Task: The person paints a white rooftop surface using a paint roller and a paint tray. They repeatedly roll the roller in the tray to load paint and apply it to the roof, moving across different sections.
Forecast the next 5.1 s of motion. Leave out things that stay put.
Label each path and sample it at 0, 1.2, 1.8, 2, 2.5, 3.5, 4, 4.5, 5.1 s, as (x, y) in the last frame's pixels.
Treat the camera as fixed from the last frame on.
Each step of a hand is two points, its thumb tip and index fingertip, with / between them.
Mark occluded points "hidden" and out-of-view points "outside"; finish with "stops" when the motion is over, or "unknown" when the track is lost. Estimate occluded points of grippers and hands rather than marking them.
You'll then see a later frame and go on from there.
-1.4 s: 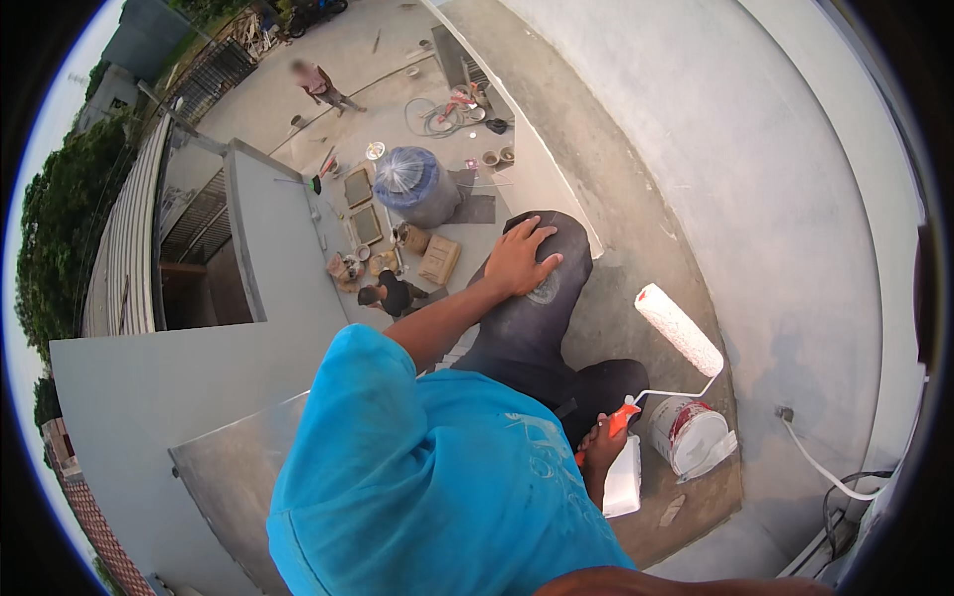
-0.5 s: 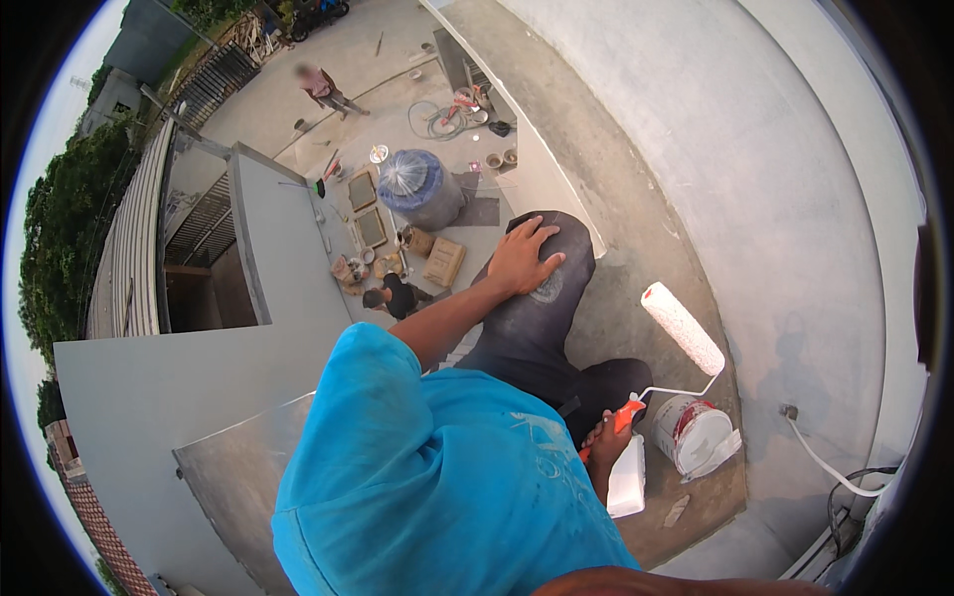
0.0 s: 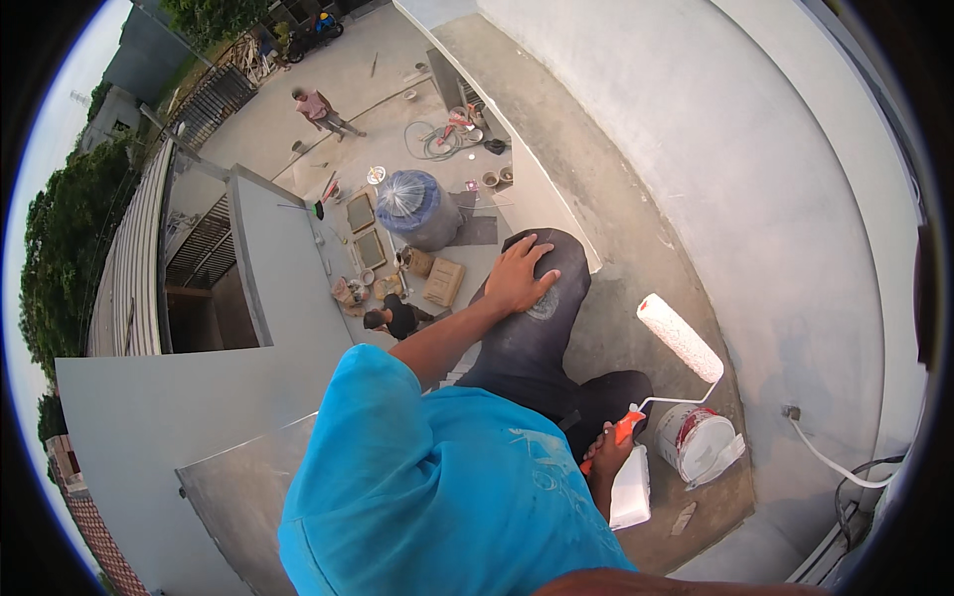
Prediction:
paint roller with orange handle: (681, 338) (675, 340) (672, 445) (643, 523) (589, 550) (582, 558) (636, 535) (641, 509) (639, 504)
white paint tray: (630, 489) (630, 489) (630, 489) (630, 489) (593, 490) (610, 501) stops
left hand: (555, 273)/(547, 243) (532, 251)/(533, 232) (522, 236)/(521, 217) (552, 248)/(554, 225) (607, 452)/(590, 433) (622, 468)/(623, 452) (637, 454)/(638, 445) (620, 259)/(623, 248) (560, 223)/(561, 211)
right hand: (608, 421)/(608, 422) (597, 421)/(599, 419) (578, 479)/(585, 480) (555, 516)/(553, 516) (509, 531)/(507, 532) (510, 537)/(507, 538) (565, 536)/(563, 534) (591, 506)/(583, 507) (595, 497)/(586, 501)

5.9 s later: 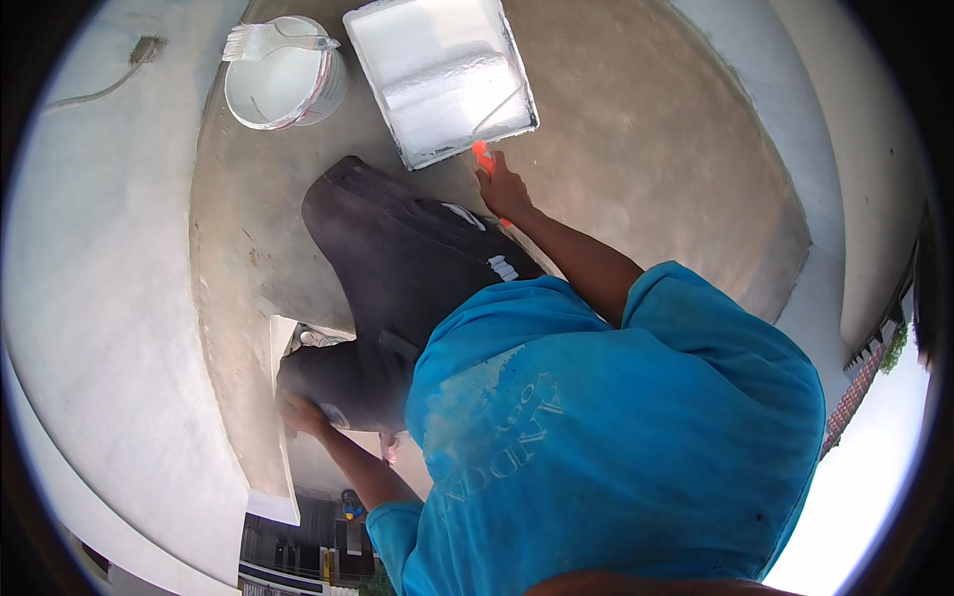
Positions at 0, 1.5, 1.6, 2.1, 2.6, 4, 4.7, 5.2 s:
paint roller with orange handle: (450, 86) (453, 103) (443, 77) (456, 106) (468, 132) (437, 60) (478, 69) (449, 47)
right hand: (475, 168)/(491, 156) (483, 183)/(498, 167) (473, 154)/(488, 139) (482, 175)/(498, 159) (502, 212)/(513, 193) (473, 130)/(489, 122) (524, 168)/(538, 153) (500, 143)/(515, 115)

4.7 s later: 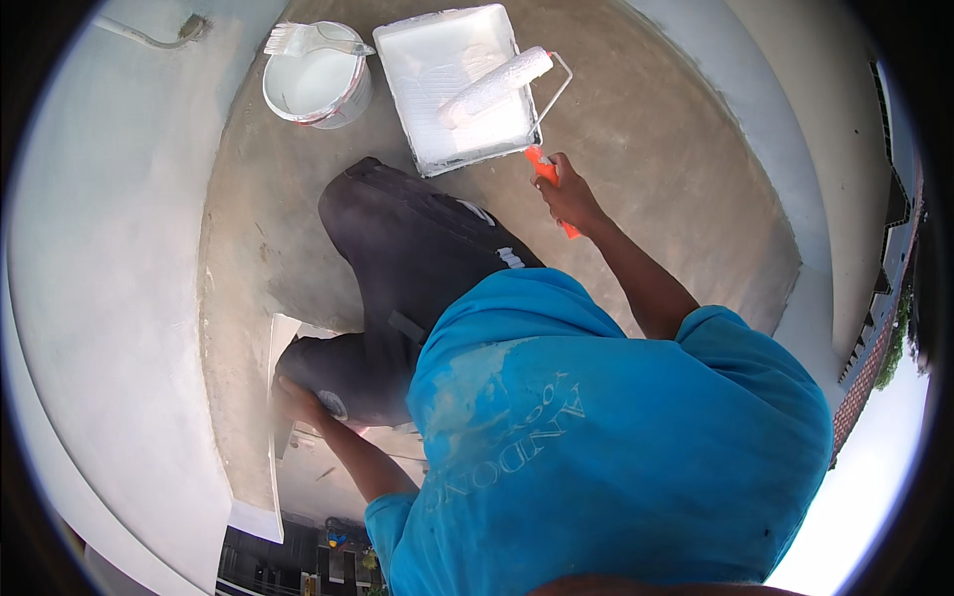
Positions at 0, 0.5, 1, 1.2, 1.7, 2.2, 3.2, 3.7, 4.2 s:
paint roller with orange handle: (495, 86) (470, 66) (483, 88) (465, 131) (452, 89) (456, 107) (331, 32) (201, 121) (88, 303)
left hand: (281, 377)/(276, 374) (281, 380)/(276, 377) (279, 378)/(275, 373) (279, 378)/(274, 373) (278, 380)/(275, 377) (284, 375)/(279, 372) (298, 357)/(282, 366) (310, 361)/(284, 378) (338, 370)/(332, 364)
right hand: (532, 177)/(543, 165) (510, 154)/(524, 131) (519, 154)/(521, 165) (512, 181)/(510, 198) (506, 136)/(500, 157) (525, 152)/(520, 176) (469, 183)/(457, 154) (365, 198)/(369, 171) (270, 361)/(238, 316)

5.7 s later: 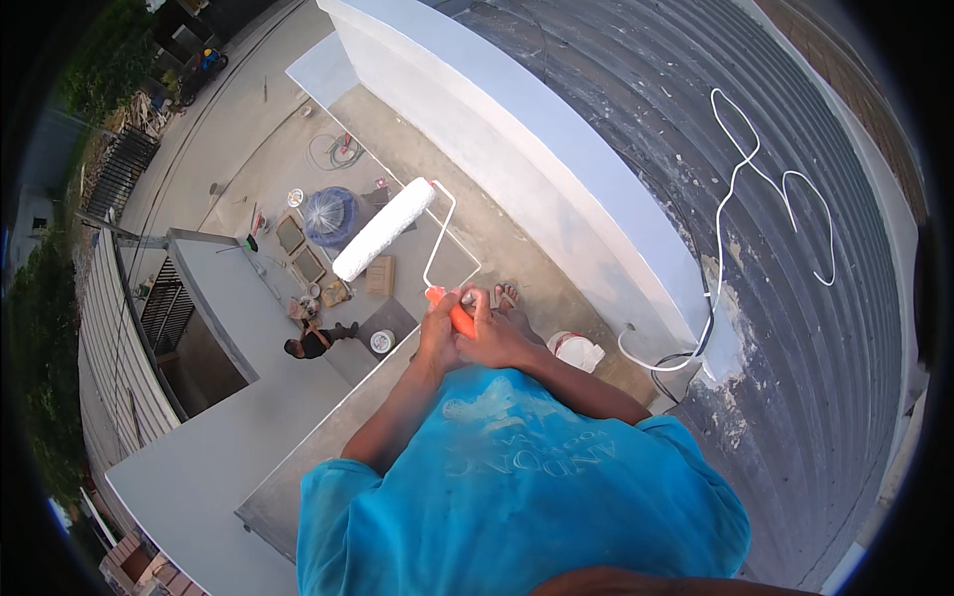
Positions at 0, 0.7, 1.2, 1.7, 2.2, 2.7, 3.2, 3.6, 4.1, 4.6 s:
paint roller with orange handle: (385, 229) (343, 358) (323, 393) (293, 360) (231, 159) (222, 73) (219, 37) (219, 19) (248, 8) (314, 14)
left hand: (454, 291)/(462, 292) (389, 368)/(395, 380) (364, 395)/(373, 405) (338, 361)/(345, 371) (281, 191)/(283, 194) (259, 97)/(259, 103) (239, 60)/(238, 65) (227, 43)/(227, 45) (233, 29)/(234, 28) (279, 25)/(275, 26)
right hand: (455, 338)/(471, 299) (578, 140)/(596, 129) (585, 132)/(604, 130) (582, 140)/(606, 137) (461, 38)/(476, 41) (466, 48)/(477, 57) (486, 60)/(493, 69) outside/(415, 0) (392, 13)/(402, 11) outside/(403, 3)

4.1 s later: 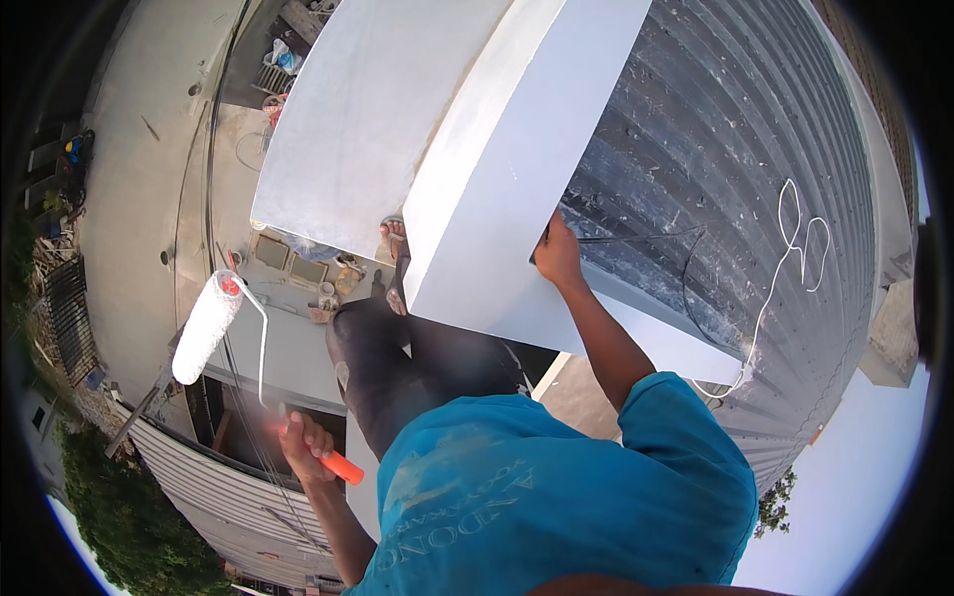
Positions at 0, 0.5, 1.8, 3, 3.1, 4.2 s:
paint roller with orange handle: (207, 326) (299, 187) (289, 216) (310, 217) (309, 212) outside
left hand: (284, 415)/(296, 421) (294, 293)/(291, 301) (278, 292)/(279, 292) (299, 311)/(307, 306) (298, 307)/(306, 302) (343, 193)/(320, 192)
right hand: (536, 228)/(542, 207) (586, 237)/(574, 236) (624, 272)/(606, 274) (630, 269)/(605, 272) (630, 268)/(604, 272) (578, 218)/(564, 221)

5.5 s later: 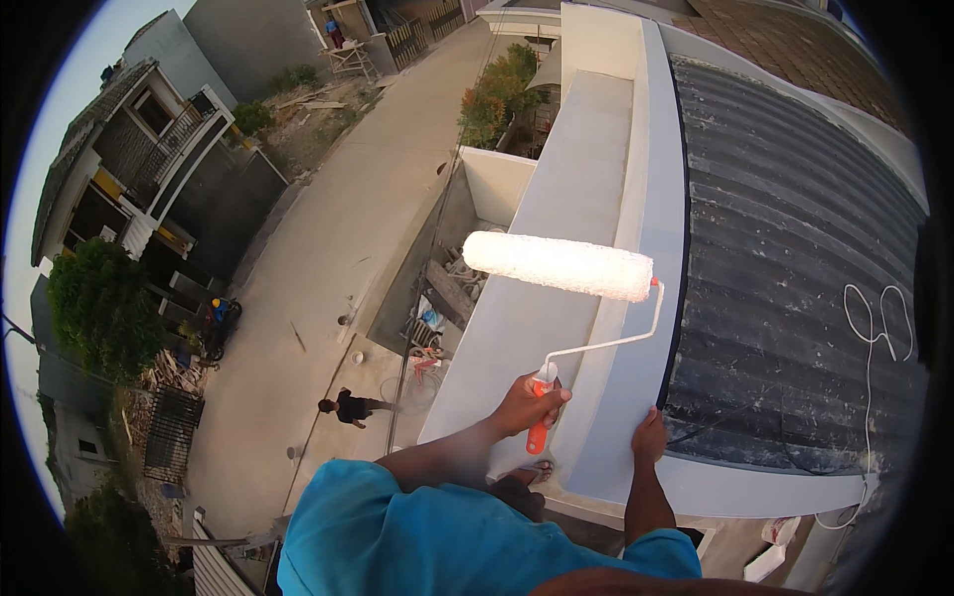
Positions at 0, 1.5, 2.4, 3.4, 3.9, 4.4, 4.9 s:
paint roller with orange handle: (559, 265) (476, 221) (607, 248) (672, 271) (690, 285) (705, 338) (746, 493)
left hand: (568, 396)/(556, 399) (499, 335)/(495, 341) (565, 373)/(576, 362) (495, 431)/(484, 448) (496, 440)/(484, 448) (486, 439)/(480, 448) (529, 403)/(529, 410)
right hand: (654, 409)/(653, 414) (635, 389)/(647, 380) (542, 373)/(552, 364) (595, 380)/(598, 389) (607, 391)/(611, 399) (595, 420)/(601, 428) (615, 515)/(625, 520)

